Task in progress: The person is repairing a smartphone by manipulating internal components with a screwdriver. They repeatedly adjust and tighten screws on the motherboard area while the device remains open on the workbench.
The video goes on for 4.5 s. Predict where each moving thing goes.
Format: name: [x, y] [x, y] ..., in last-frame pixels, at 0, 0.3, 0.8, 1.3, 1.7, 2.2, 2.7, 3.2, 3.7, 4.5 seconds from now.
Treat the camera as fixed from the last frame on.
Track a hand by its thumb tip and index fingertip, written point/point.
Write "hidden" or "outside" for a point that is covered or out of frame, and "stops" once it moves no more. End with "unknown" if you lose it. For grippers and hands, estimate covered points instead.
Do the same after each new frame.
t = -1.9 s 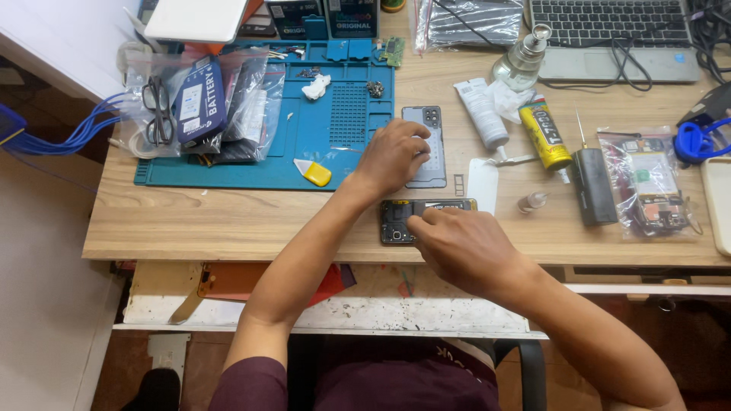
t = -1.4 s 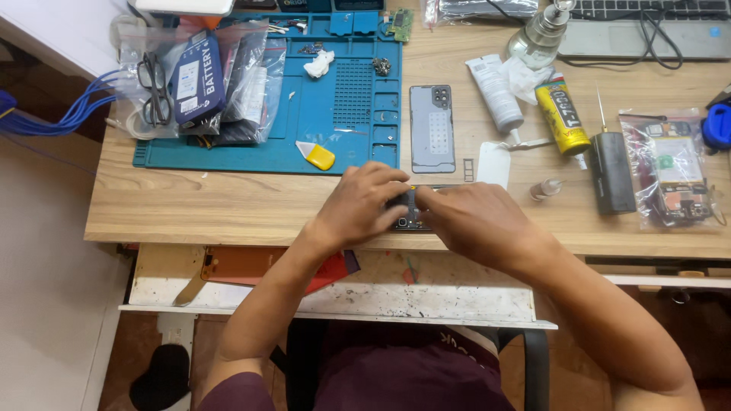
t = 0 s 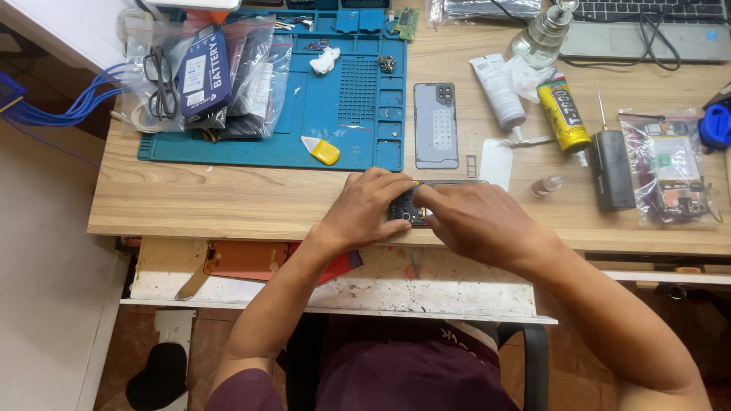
slim gray precision screwdriver: [416, 194] [415, 197] [425, 208] [428, 198] [432, 208] [497, 184] [498, 195] [439, 220] [436, 220] [412, 213]
left hand: [408, 228]/[416, 185] [408, 228]/[415, 185] [409, 229]/[415, 186] [409, 228]/[415, 184] [408, 228]/[418, 185] [428, 180]/[417, 182] [419, 150]/[421, 139] [394, 225]/[395, 186] stops
right hand: [434, 216]/[421, 200] [439, 219]/[425, 203] [434, 227]/[423, 199] [438, 220]/[437, 202] [448, 222]/[437, 210] [497, 186]/[504, 182] [493, 202]/[501, 194] [433, 223]/[437, 217] [432, 220]/[437, 218] [417, 222]/[405, 195]

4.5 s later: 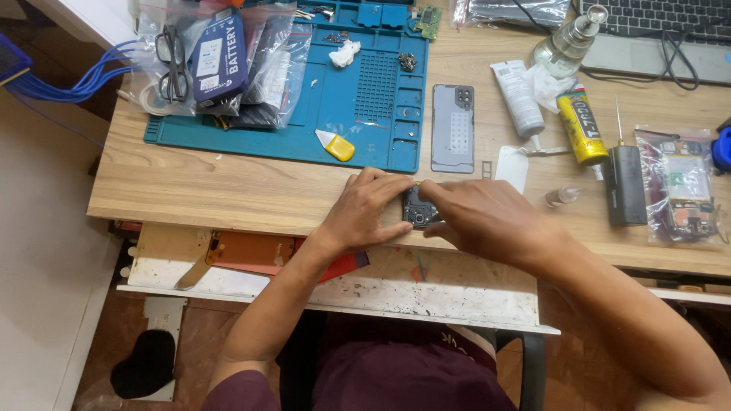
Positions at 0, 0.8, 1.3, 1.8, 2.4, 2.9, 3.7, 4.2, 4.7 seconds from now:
slim gray precision screwdriver: [433, 216] [427, 205] [435, 214] [442, 215] [449, 218] [459, 215] [481, 214] [490, 215] [492, 215]
left hand: [410, 226]/[415, 183] [410, 227]/[414, 183] [412, 228]/[415, 184] [413, 226]/[416, 183] [412, 226]/[417, 183] [418, 230]/[417, 198] [428, 226]/[429, 221] stops
right hand: [437, 225]/[426, 197] [443, 222]/[424, 200] [442, 227]/[428, 199] [441, 220]/[439, 198] [443, 233]/[443, 204] [461, 224]/[460, 210] [484, 218]/[488, 212] [493, 221]/[497, 215] [497, 219]/[500, 216]

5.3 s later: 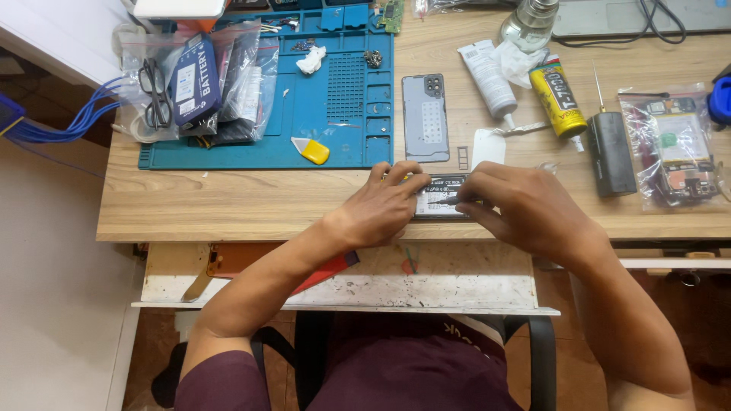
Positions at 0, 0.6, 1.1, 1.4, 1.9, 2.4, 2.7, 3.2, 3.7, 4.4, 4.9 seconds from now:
slim gray precision screwdriver: [459, 202] [450, 213] [428, 213] [425, 213] [419, 210] [403, 204] [383, 199] [389, 201] [399, 209] [410, 205] [405, 203]
left hand: [396, 220]/[402, 203] [390, 198]/[390, 196] [390, 221]/[399, 192] [387, 222]/[397, 195] [387, 220]/[395, 196] [387, 220]/[394, 195] [387, 220]/[392, 196] [387, 221]/[393, 196] [387, 221]/[392, 193] [389, 220]/[392, 194] [387, 221]/[385, 169]
right hand: [466, 205]/[467, 200] [449, 217]/[450, 213] [430, 214]/[430, 210] [426, 212]/[427, 208] [422, 213]/[424, 209] [414, 211]/[407, 212] [407, 206]/[391, 199] [410, 212]/[398, 205] [408, 218]/[391, 193] [421, 208]/[419, 201] [410, 205]/[410, 198]

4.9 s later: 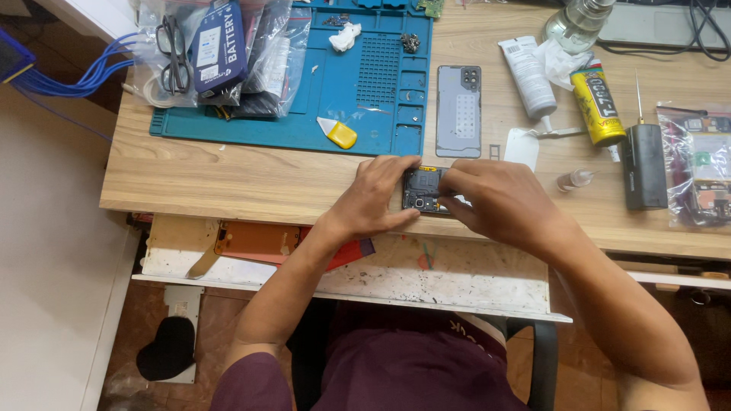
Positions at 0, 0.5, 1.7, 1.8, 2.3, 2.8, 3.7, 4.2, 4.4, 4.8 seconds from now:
slim gray precision screwdriver: [443, 196] [426, 192] [422, 190] [418, 179] [413, 182] [424, 190] [433, 189] [442, 175] [425, 191] [421, 190]
left hand: [416, 213]/[420, 159] [413, 213]/[419, 160] [418, 212]/[412, 168] [416, 214]/[417, 164] [415, 213]/[416, 163] [417, 214]/[416, 160] [415, 214]/[418, 161] [402, 181]/[404, 180] [399, 175]/[404, 173] [403, 182]/[408, 180]
right hand: [448, 199]/[449, 192] [443, 196]/[436, 195] [436, 192]/[407, 166] [429, 187]/[424, 164] [429, 183]/[421, 168] [427, 195]/[416, 175] [443, 193]/[430, 175] [442, 177]/[443, 173] [431, 193]/[433, 189] [426, 193]/[430, 188]

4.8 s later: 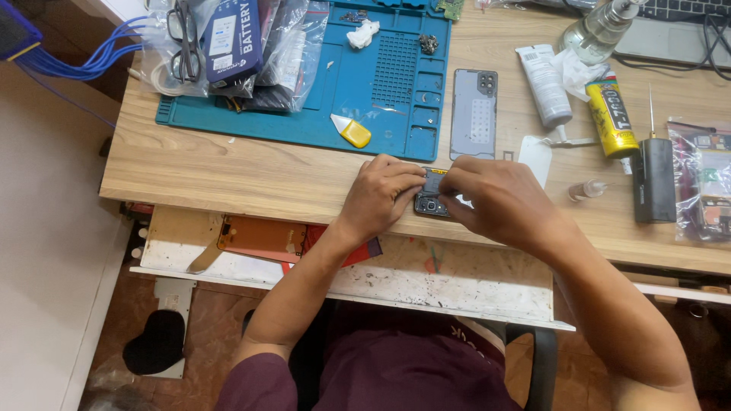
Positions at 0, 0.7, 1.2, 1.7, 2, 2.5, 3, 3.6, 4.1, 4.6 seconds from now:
slim gray precision screwdriver: [441, 194] [420, 184] [426, 188] [426, 180] [423, 180] [429, 180] [439, 190] [455, 195] stops
right hand: [445, 198]/[450, 193] [434, 186]/[417, 169] [432, 194]/[419, 167] [435, 189]/[428, 165] [443, 180]/[430, 169] [438, 183]/[431, 168] [450, 193]/[439, 179] [460, 196]/[460, 192] stops

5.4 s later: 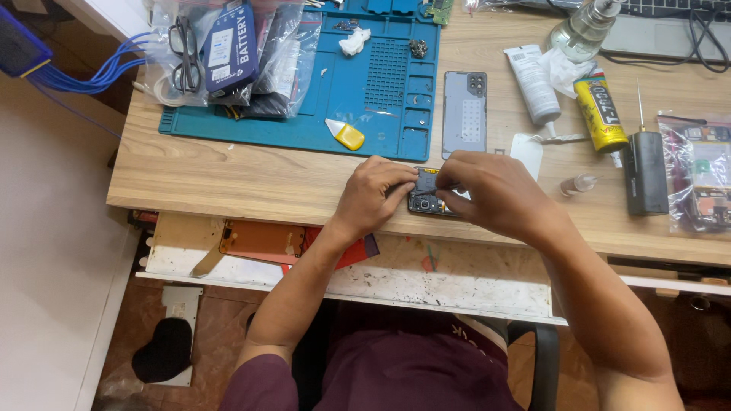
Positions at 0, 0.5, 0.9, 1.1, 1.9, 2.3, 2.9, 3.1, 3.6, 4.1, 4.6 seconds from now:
slim gray precision screwdriver: [440, 190] [438, 190] [434, 191] [416, 176] [433, 188] [447, 188] [544, 196] [555, 204] [530, 205] [502, 198] [501, 196]
left hand: [413, 183]/[419, 181] [412, 183]/[418, 181] [412, 183]/[418, 181] [411, 186]/[418, 182] [413, 186]/[418, 182] [413, 182]/[420, 181] [469, 127]/[465, 124] [469, 130]/[469, 130] [417, 184]/[438, 173] [411, 197]/[442, 166] [411, 193]/[453, 149]
right hand: [443, 191]/[443, 189] [442, 191]/[442, 187] [440, 192]/[439, 188] [427, 179]/[427, 180] [436, 195]/[429, 170] [452, 189]/[451, 184] [546, 198]/[552, 194] [554, 205]/[560, 200] [525, 207]/[532, 199] [505, 200]/[506, 194] [506, 200]/[508, 193]

